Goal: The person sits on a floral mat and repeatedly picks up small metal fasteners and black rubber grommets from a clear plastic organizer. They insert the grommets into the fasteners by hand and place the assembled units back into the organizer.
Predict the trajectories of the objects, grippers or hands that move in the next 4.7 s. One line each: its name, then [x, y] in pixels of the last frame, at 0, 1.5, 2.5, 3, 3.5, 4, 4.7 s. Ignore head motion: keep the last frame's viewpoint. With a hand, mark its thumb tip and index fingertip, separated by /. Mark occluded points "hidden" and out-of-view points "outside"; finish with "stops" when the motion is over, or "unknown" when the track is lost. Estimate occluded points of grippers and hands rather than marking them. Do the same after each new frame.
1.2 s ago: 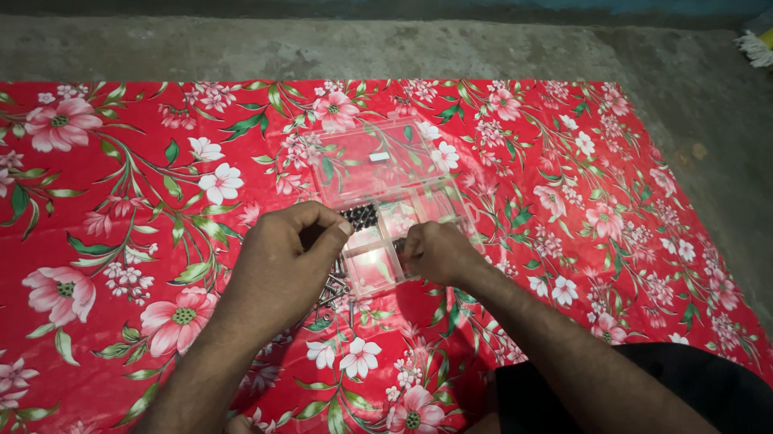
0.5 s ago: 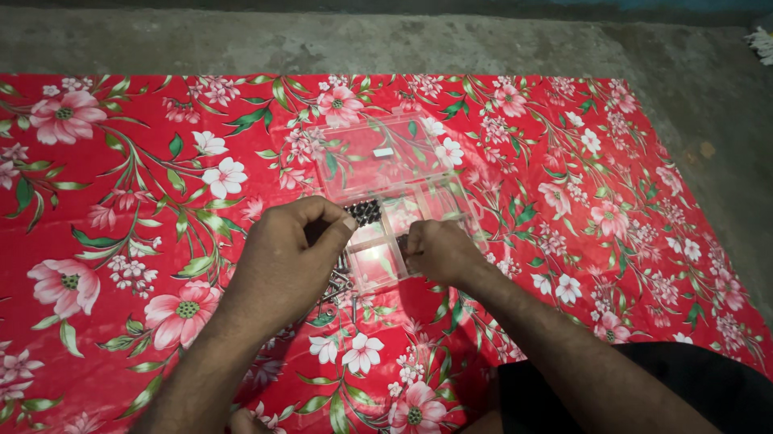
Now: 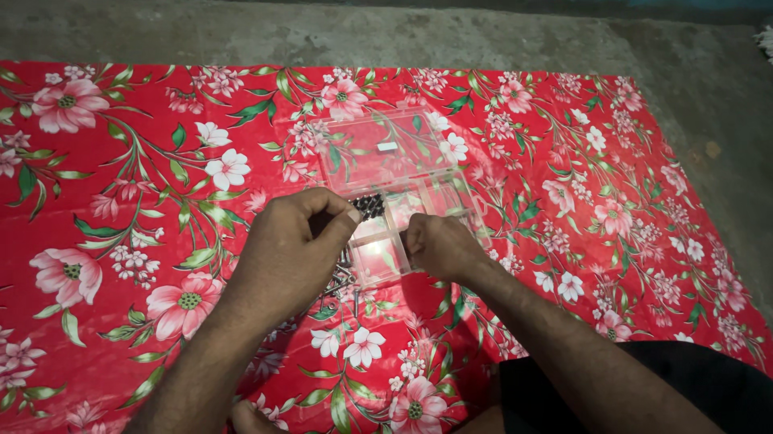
left hand: [353, 218]/[350, 224] [325, 212]/[321, 208] [322, 202]/[321, 205] [328, 202]/[324, 201] [334, 204]/[328, 206] stops
right hand: [415, 246]/[417, 244] [344, 313]/[321, 273] [324, 247]/[319, 239] [332, 240]/[335, 239] [326, 239]/[325, 237] [336, 237]/[338, 232] [329, 252]/[321, 245]

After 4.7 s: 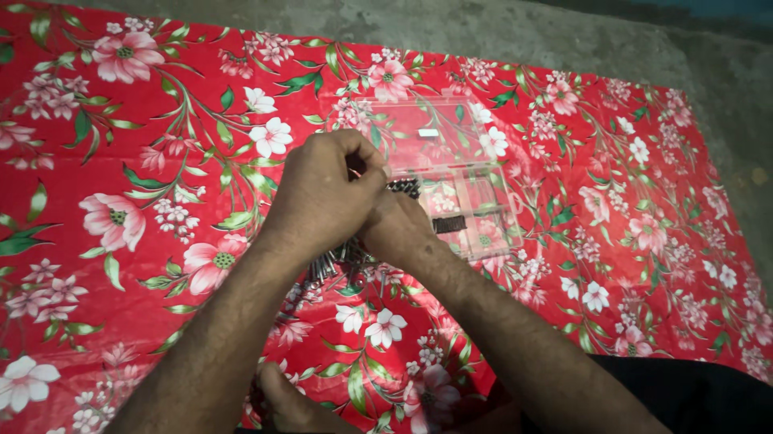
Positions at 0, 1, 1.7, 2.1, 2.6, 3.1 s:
small dark metal nut: hidden hidden [378, 213] [399, 182] stops
left hand: [377, 170]/[375, 170] [379, 173]/[375, 173] [372, 164]/[373, 167] [385, 183]/[391, 182] [393, 189]/[385, 177] [394, 192]/[400, 151]
right hand: [359, 224]/[351, 216] [365, 219]/[360, 215] [395, 219]/[387, 214] [411, 187]/[404, 183] [404, 184]/[400, 184] [409, 178]/[405, 180]

